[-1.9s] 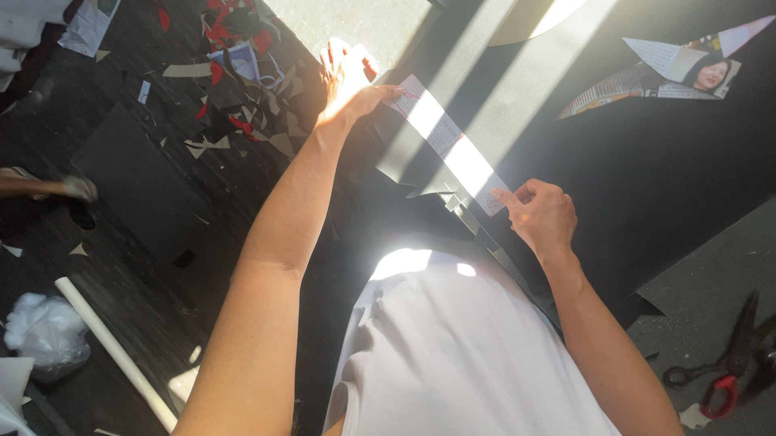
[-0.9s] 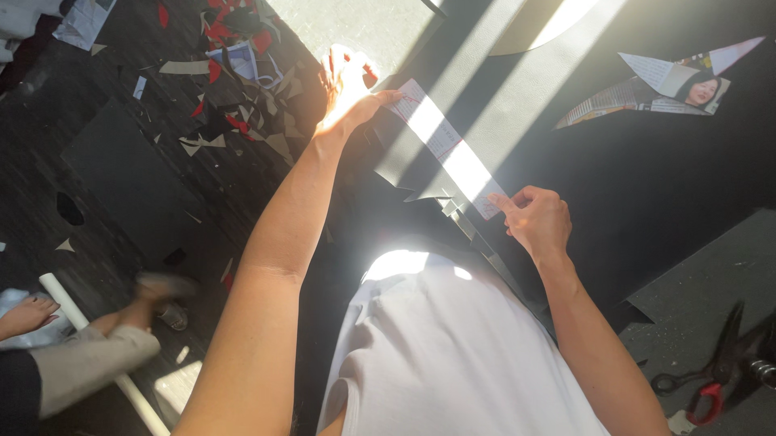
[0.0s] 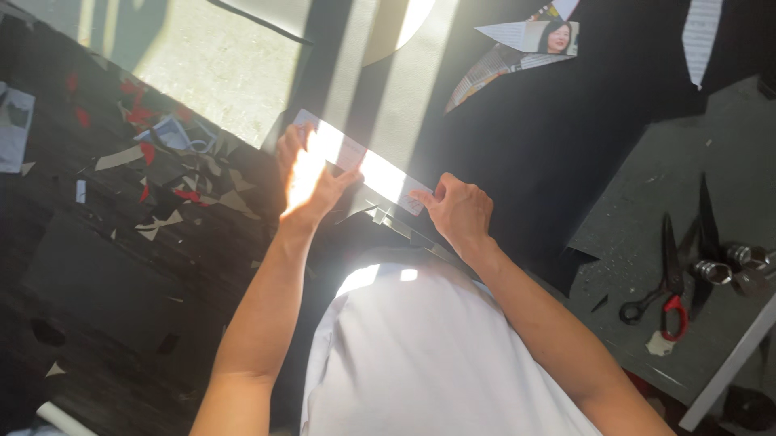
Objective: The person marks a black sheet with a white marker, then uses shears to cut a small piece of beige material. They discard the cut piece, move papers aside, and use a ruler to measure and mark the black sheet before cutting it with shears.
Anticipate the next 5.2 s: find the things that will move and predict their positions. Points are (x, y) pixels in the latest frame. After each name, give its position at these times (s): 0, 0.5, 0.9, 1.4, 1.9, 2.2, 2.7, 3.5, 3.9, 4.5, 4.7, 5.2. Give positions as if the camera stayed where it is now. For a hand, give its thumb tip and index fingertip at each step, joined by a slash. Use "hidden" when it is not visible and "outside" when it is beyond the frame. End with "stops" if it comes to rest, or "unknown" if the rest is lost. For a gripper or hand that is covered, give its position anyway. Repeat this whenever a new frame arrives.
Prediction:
white rectangular paper template with red writing: (361, 160) (361, 155) (355, 159) (366, 162) (368, 159) (367, 150) (384, 163) (349, 164) stops
larger shiny metal cylinder weight: (748, 257) (748, 257) (748, 257) (771, 261) (580, 188) (413, 188) (402, 196) stops
smaller shiny metal cylinder weight: (713, 271) (713, 271) (713, 271) (639, 245) (575, 222) (510, 195) (408, 154) (300, 138) stops
long metal ruler: (736, 361) (736, 361) (736, 361) (736, 361) (736, 361) (736, 361) (736, 361) (736, 361) (736, 361) (736, 361) outside outside
left hand: (359, 170)/(309, 125) (378, 187)/(320, 116) (380, 188)/(316, 127) (389, 188)/(320, 128) (389, 186)/(316, 124) (387, 181)/(314, 120) (335, 161)/(321, 129) (291, 204)/(288, 201) (324, 239)/(323, 234) (339, 263)/(338, 246) (340, 255)/(336, 240) (335, 257)/(332, 240)
right hand: (410, 195)/(441, 201) (410, 193)/(440, 200) (516, 207)/(523, 205) (745, 252)/outside (575, 209)/(594, 185) (406, 198)/(401, 166) (395, 166)/(397, 145) (709, 239)/(708, 231) (774, 297)/outside outside outside outside

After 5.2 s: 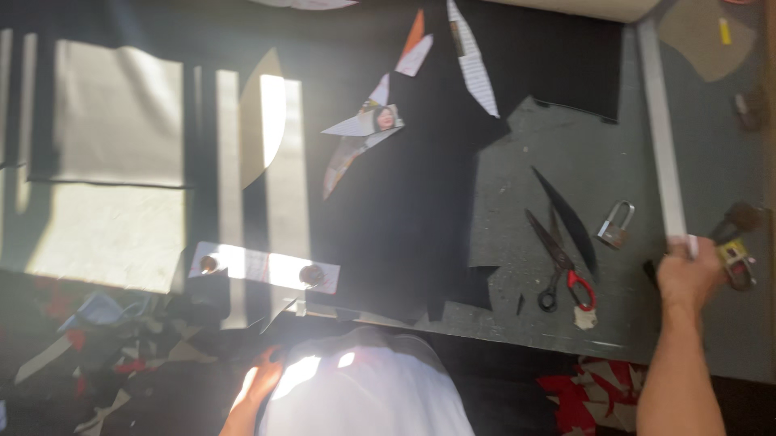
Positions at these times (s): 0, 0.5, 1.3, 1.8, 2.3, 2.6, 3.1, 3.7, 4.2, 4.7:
white marker pen: (692, 247) (577, 363) (219, 403) (123, 336) (112, 296) (64, 236) (107, 252) (142, 210) (0, 383) outside
long metal ruler: (667, 182) (621, 181) (326, 203) (276, 217) (259, 204) (229, 195) (253, 193) (254, 152) (208, 269) (179, 276)
left hand: (289, 352)/(284, 338) (269, 360)/(264, 345) (118, 309)/(123, 291) (118, 286)/(129, 281) (127, 301)/(139, 292) (128, 298)/(141, 291) (122, 308)/(134, 302) (117, 356)/(128, 351) (4, 329)/outside (124, 296)/(113, 254)
right hand: (676, 244)/(682, 244) (570, 328)/(572, 326) (309, 375)/(326, 353) (269, 331)/(291, 312) (271, 289)/(295, 272) (262, 230)/(281, 213) (285, 233)/(299, 223) (300, 191)/(308, 179) (246, 314)/(252, 319) (155, 431)/outside

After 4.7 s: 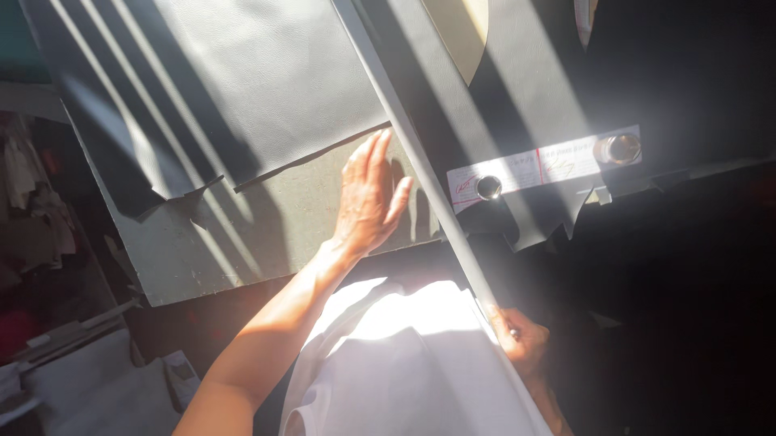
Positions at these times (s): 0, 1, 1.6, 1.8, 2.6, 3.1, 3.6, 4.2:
white marker pen: (513, 332) (494, 335) (492, 333) (493, 331) (491, 330) (490, 333) (488, 330) (476, 228)
long metal ruler: (418, 163) (441, 172) (442, 174) stops
left hand: (406, 183)/(380, 134) (455, 224)/(435, 135) stops
right hand: (491, 311)/(490, 319) (478, 310)/(472, 315) (478, 308)/(471, 323) (478, 307)/(472, 322) (478, 305)/(471, 317) (475, 307)/(472, 326) (474, 307)/(474, 313) (484, 249)/(486, 232)

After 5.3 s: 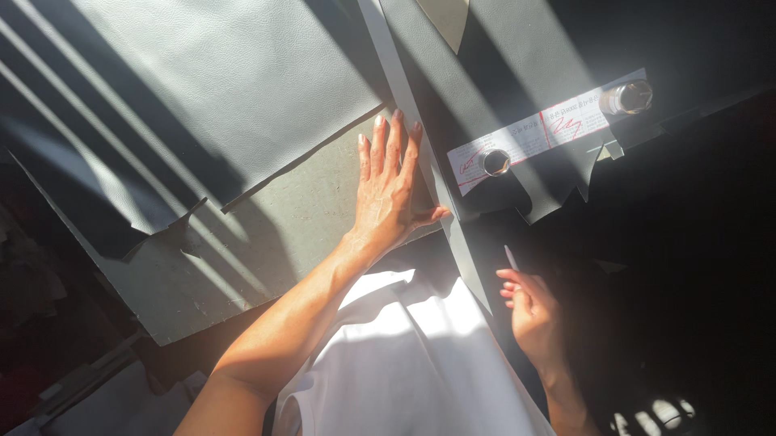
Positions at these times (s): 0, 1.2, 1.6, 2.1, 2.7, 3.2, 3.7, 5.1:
white marker pen: (513, 262) outside outside outside outside outside outside outside
long metal ruler: (432, 170) (719, 9) (719, 4) (672, 35) (707, 7) (708, 7) outside (725, 8)
left hand: (445, 219)/(415, 125) outside outside unknown
right hand: (512, 284)/(498, 269) (774, 210)/(755, 225) (773, 211)/(758, 218) (768, 207)/(754, 218) outside/(760, 218) (774, 208)/(757, 222) outside outside

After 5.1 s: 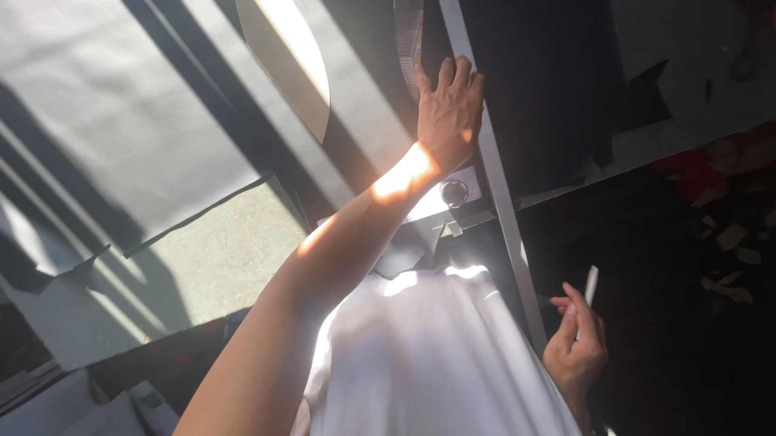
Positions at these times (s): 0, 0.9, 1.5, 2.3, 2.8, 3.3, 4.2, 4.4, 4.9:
white marker pen: (588, 297) (571, 206) (553, 198) (550, 197) (546, 195) (545, 196) (542, 193) stops
long metal ruler: (493, 167) (340, 302) (388, 267) (385, 265) (388, 262) stops
left hand: (466, 111)/(470, 86) (218, 335)/(162, 366) (314, 289)/(272, 308) (379, 273)/(311, 292) (386, 269)/(312, 290) stops
right hand: (555, 303)/(553, 284) (566, 254)/(551, 224) (559, 240)/(546, 219) (554, 235)/(537, 218) stops

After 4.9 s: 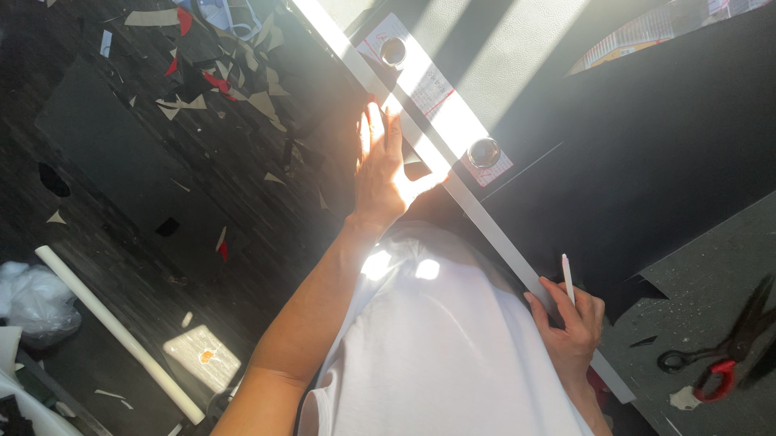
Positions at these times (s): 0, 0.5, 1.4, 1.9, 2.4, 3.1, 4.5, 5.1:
white marker pen: (567, 280) (569, 282) (549, 217) (415, 107) (482, 215) (538, 267) (587, 201) (588, 203)
long metal ruler: (446, 176) (448, 176) (448, 179) (447, 179) (454, 193) (430, 182) (442, 78) (447, 79)
left hand: (445, 171)/(394, 100) (446, 174)/(394, 104) (446, 172)/(387, 106) (444, 176)/(389, 102) (445, 175)/(387, 102) (399, 166)/(362, 109) (361, 3)/outside outside
right hand: (526, 300)/(541, 283) (529, 300)/(542, 282) (543, 233)/(545, 204) (429, 114)/(418, 105) (498, 222)/(486, 210) (510, 298)/(522, 274) (548, 216)/(562, 200) (548, 215)/(565, 200)

